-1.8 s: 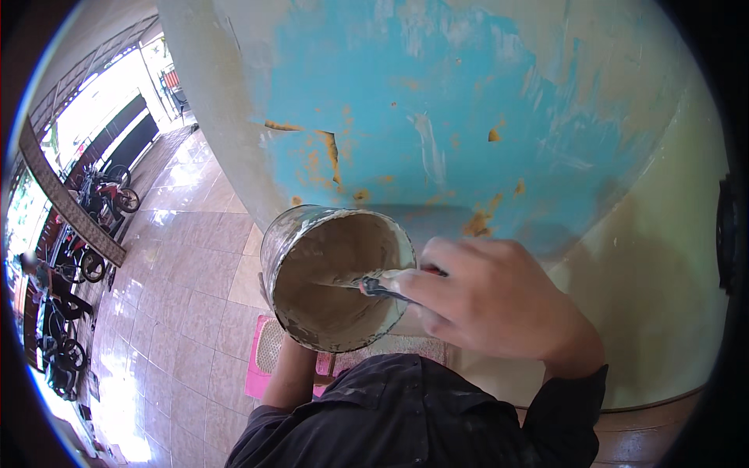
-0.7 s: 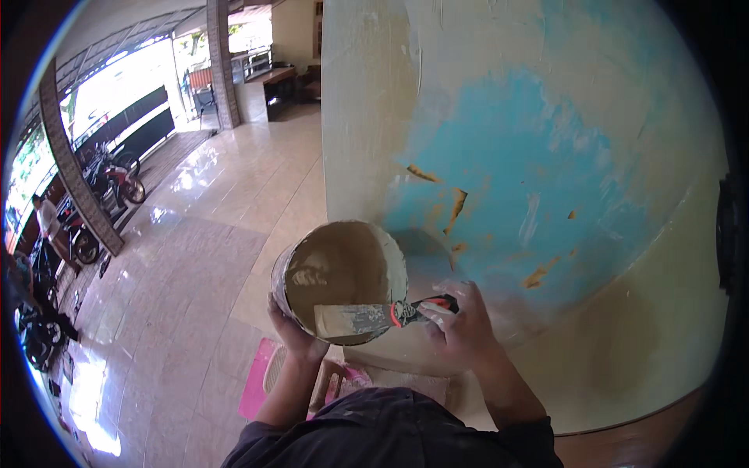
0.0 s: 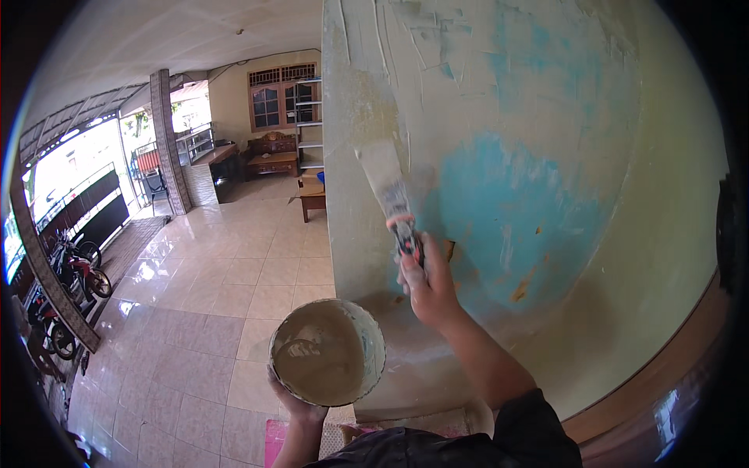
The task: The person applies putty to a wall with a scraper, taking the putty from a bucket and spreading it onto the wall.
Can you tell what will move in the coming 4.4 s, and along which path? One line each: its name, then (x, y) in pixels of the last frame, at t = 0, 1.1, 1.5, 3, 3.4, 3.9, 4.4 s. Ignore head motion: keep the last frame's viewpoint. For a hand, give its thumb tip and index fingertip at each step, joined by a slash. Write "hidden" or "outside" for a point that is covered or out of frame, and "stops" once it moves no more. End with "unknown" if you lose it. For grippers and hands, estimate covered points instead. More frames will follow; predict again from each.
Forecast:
metal can of putty: (326, 352) (308, 358) (309, 364) (356, 407) (365, 404) (350, 404) (331, 387)
scraper with black and orange handle: (398, 215) (368, 219) (401, 238) (441, 351) (471, 364) (445, 368) (412, 378)
left hand: (268, 366)/(295, 341) (252, 371)/(278, 347) (256, 377)/(280, 353) (303, 421)/(327, 400) (301, 423)/(329, 396) (281, 431)/(297, 395) (261, 403)/(281, 369)
right hand: (404, 254)/(405, 241) (358, 256)/(368, 254) (392, 274)/(391, 275) (476, 335)/(464, 324) (498, 361)/(488, 344) (489, 373)/(478, 358) (463, 386)/(450, 372)

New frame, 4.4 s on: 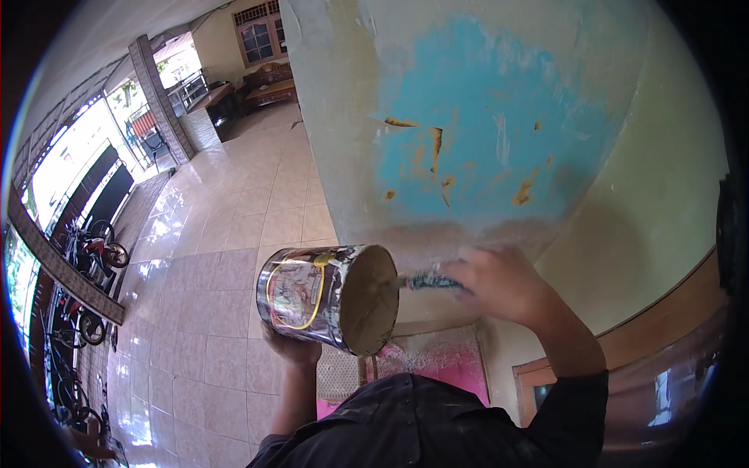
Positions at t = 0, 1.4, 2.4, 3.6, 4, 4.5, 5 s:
metal can of putty: (328, 298) (302, 283) (290, 285) (284, 282) stops
scraper with black and orange handle: (404, 282) (367, 248) (364, 29) outside outside (329, 16) (358, 102)
left hand: (258, 322)/(278, 284) (246, 300)/(269, 276) (238, 306)/(259, 282) (232, 300)/(256, 277) unknown
right hand: (459, 293)/(444, 276) (411, 236)/(391, 223) (380, 79)/(386, 55) (337, 5)/outside (328, 28)/outside (333, 81)/(349, 49) (352, 160)/(366, 126)

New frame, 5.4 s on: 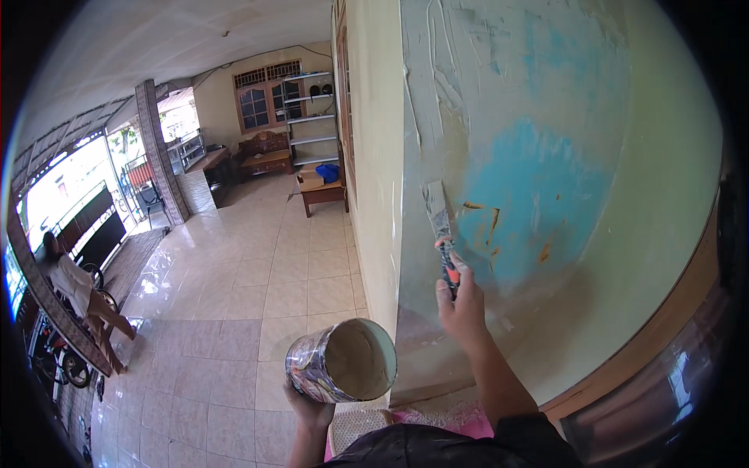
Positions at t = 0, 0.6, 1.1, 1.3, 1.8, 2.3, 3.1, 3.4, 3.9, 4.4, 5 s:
metal can of putty: (341, 362) (352, 346) (362, 346) (364, 345) (350, 352) (350, 353) (350, 349) (350, 353) (355, 351) (355, 349) (344, 353)
scraper with black and orange handle: (444, 240) (449, 316) (442, 327) (439, 324) (447, 312) (468, 12) (474, 146) (458, 161) (457, 157) (471, 203) (437, 237)
left hand: (284, 378)/(309, 355) (290, 364)/(319, 339) (297, 365)/(329, 339) (301, 366)/(332, 339) (293, 371)/(322, 345) (292, 372)/(320, 347) (293, 367)/(321, 345) (295, 368)/(323, 346) (297, 366)/(324, 345) (301, 363)/(328, 342) (292, 365)/(319, 345)
right hand: (438, 282)/(453, 256) (484, 336)/(464, 318) (476, 349)/(460, 328) (472, 348)/(459, 326) (475, 336)/(465, 314) (478, 55)/(488, 32) (467, 199)/(483, 175) (452, 210)/(466, 189) (446, 212)/(463, 193) (459, 241)/(476, 221) (430, 266)/(446, 249)

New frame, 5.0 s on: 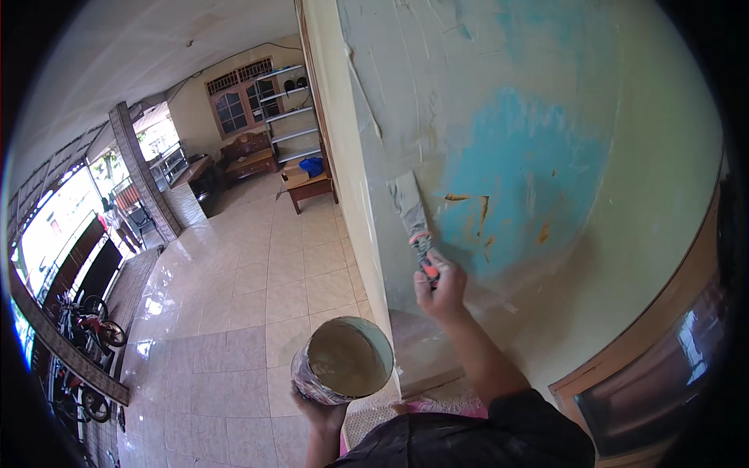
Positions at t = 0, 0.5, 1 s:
scraper with black and orange handle: (419, 235) (403, 142) (403, 145)
left hand: (292, 380)/(315, 356) (283, 381)/(306, 358) (277, 377)/(301, 355)
right hand: (416, 267)/(431, 247) (410, 202)/(422, 176) (409, 210)/(425, 177)

